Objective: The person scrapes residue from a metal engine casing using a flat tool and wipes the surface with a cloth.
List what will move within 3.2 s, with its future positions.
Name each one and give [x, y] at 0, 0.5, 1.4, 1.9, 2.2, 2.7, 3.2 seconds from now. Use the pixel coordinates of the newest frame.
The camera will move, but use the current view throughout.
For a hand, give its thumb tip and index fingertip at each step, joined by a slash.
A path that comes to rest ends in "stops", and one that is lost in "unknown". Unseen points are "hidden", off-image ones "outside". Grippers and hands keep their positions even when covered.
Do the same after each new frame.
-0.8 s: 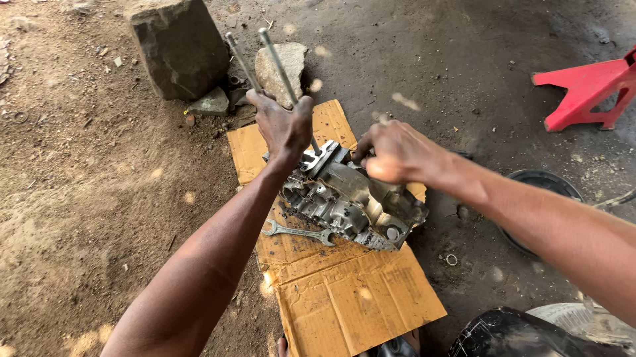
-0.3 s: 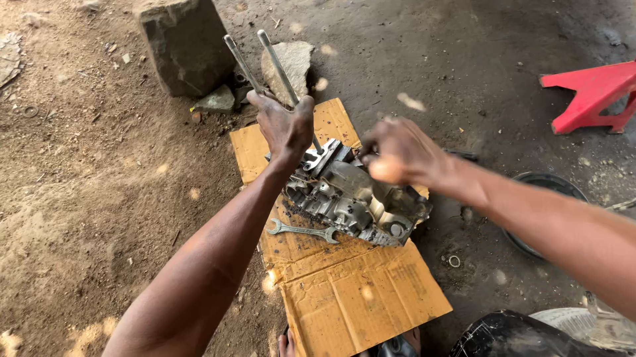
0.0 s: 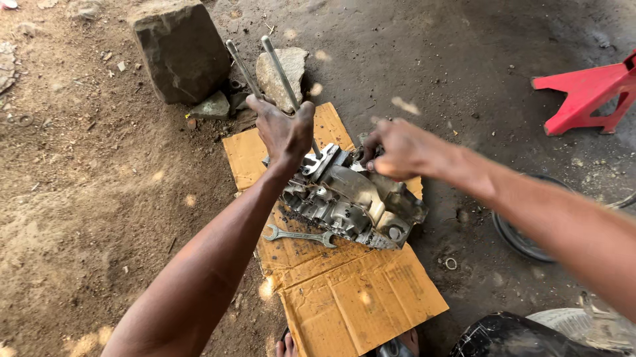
right hand: [387, 164]/[375, 163] [384, 161]/[391, 164] [373, 157]/[367, 157] [374, 161]/[367, 160] [376, 157]/[371, 160] [373, 159]/[373, 164] [365, 161]/[371, 165]

